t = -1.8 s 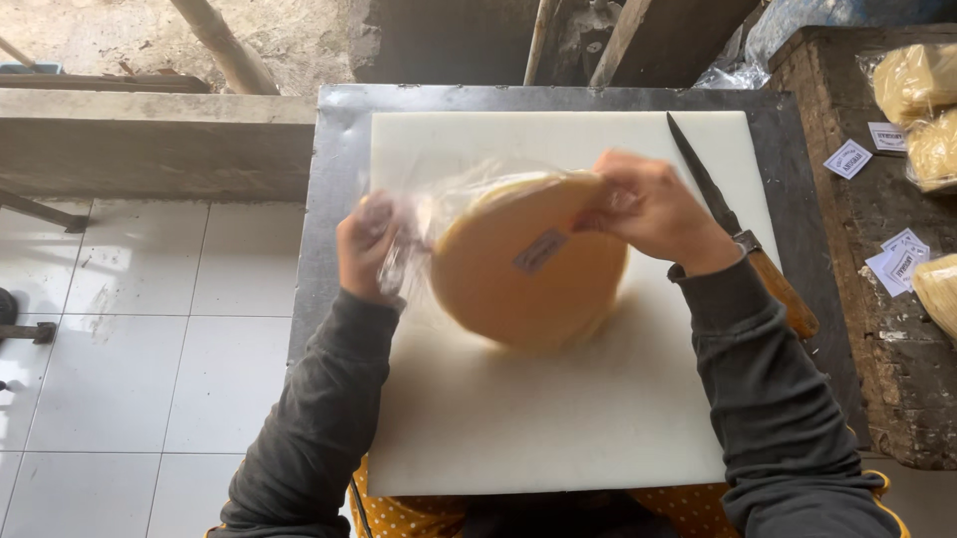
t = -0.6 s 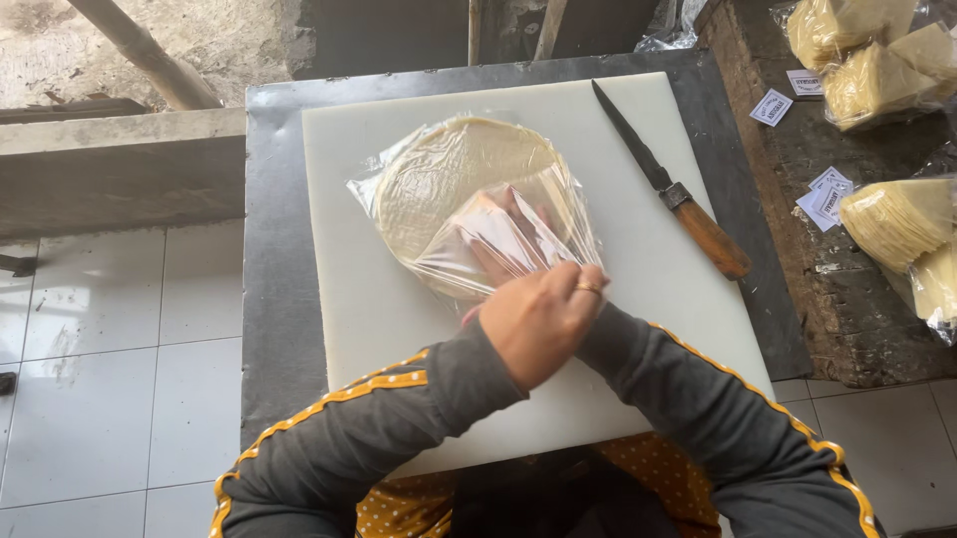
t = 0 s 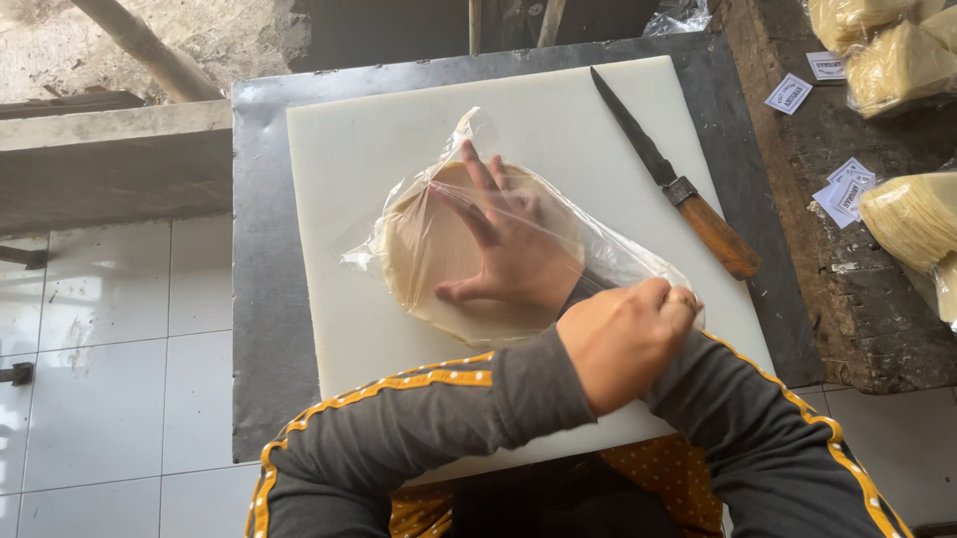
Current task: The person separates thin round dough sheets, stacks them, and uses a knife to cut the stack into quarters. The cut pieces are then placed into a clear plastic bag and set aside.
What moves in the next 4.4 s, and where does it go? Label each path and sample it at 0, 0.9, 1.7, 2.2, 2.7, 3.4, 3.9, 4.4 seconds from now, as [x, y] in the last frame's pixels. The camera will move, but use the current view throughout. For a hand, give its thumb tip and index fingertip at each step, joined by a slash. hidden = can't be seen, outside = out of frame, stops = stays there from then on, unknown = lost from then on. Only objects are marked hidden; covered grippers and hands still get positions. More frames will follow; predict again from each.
stack of round dough sheets: [478, 254] [489, 222] [434, 215] [437, 220] [439, 233] [469, 224] [492, 206] [484, 240]
clear plastic bag: [516, 239] [562, 252] [448, 232] [456, 230] [460, 219] [524, 237] [558, 213] [542, 244]
small white printed label: hidden hidden hidden [422, 237] [450, 231] [461, 247] [499, 213] [499, 251]
left hand: [671, 323]/[684, 301] [433, 123]/[438, 127] [531, 263]/[468, 234] [485, 251]/[490, 236] [558, 279]/[573, 249] [422, 116]/[399, 107] [420, 125]/[425, 129] [434, 132]/[430, 138]
right hand: [444, 304]/[440, 195] [497, 235]/[479, 215] [497, 281]/[487, 255] [506, 318]/[524, 310] [468, 293]/[433, 240] [438, 303]/[410, 200] [505, 174]/[532, 105] [526, 208]/[532, 193]

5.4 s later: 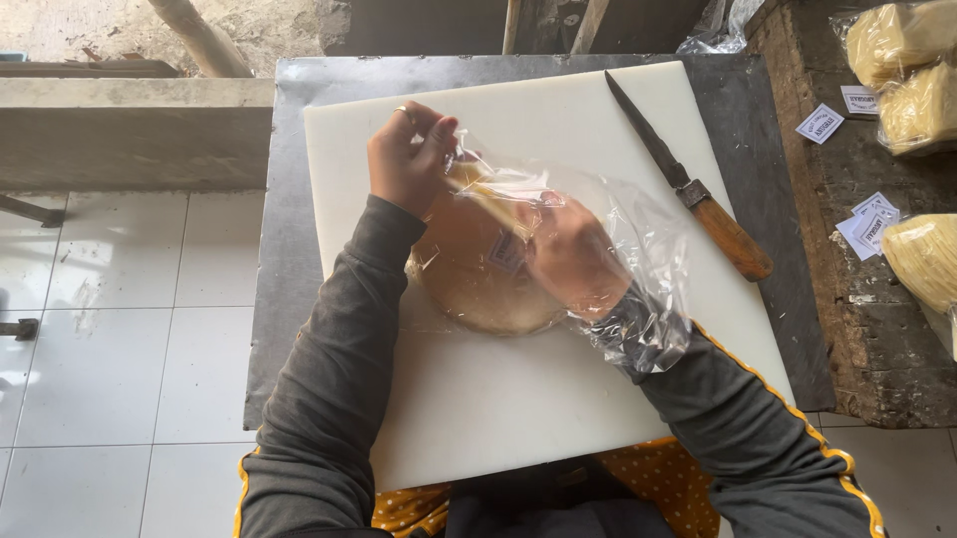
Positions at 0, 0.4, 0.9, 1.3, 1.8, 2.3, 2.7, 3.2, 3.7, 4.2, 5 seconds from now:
stack of round dough sheets: [490, 247] [500, 277] [792, 255] [894, 301] [608, 186] [582, 193] [572, 205] [559, 191] [554, 185] stops
clear plastic bag: [561, 247] [559, 286] [512, 223] [585, 300] [585, 300] [499, 322] [535, 338] [443, 364] [440, 392] [415, 516] [528, 358]
small white printed label: [508, 250] [512, 280] [763, 271] outside [596, 173] [566, 191] [561, 204] [553, 192] [549, 185] stops
left hand: [451, 120]/[444, 127] [456, 125]/[446, 134] [384, 115]/[363, 124] [352, 81]/[364, 92] [486, 202]/[471, 204] [358, 350]/[355, 338] [407, 324]/[412, 276] [291, 412]/[291, 345] [260, 522]/[245, 403] [376, 480]/[363, 362] [439, 377]/[445, 371]
right hand: [540, 217]/[530, 199] [552, 269]/[521, 236] [830, 328]/[849, 312] outside [661, 187]/[668, 159] [635, 199]/[644, 167] [621, 221]/[640, 153] [605, 192]/[642, 112] [435, 457]/[395, 413] [583, 521]/[556, 489] [625, 372]/[620, 360]

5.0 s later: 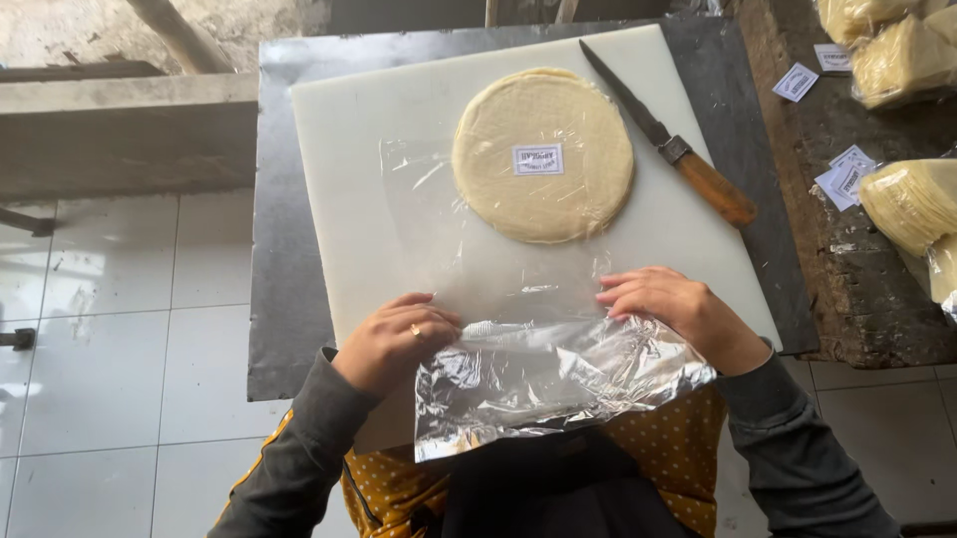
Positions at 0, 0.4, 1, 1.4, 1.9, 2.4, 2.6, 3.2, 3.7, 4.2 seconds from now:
stack of round dough sheets: [543, 155] [543, 155] [543, 155] [543, 155] [543, 155] [548, 145] [551, 133] [552, 139] [532, 165] [502, 161]
clear plastic bag: [531, 321] [517, 246] [511, 263] [503, 303] outside outside outside outside outside hidden
small white printed label: [537, 158] [537, 158] [537, 158] [537, 158] [537, 158] [537, 158] [537, 158] [548, 141] [537, 167] [537, 160]
knife with wooden handle: [668, 142] [668, 142] [668, 142] [668, 142] [668, 142] [668, 142] [668, 142] [733, 131] [734, 133] [734, 122]
left hand: [445, 342]/[450, 334] [427, 247]/[425, 255] [467, 256]/[444, 260] [494, 285]/[490, 267] [558, 229]/[516, 180] [522, 182]/[459, 138] [528, 164]/[460, 111] [516, 123]/[465, 111] [486, 154]/[485, 143] [484, 171]/[480, 145]
right hand: [626, 327]/[620, 315] [608, 237]/[617, 261] [600, 275]/[607, 273] [633, 304]/[595, 253] outside unknown

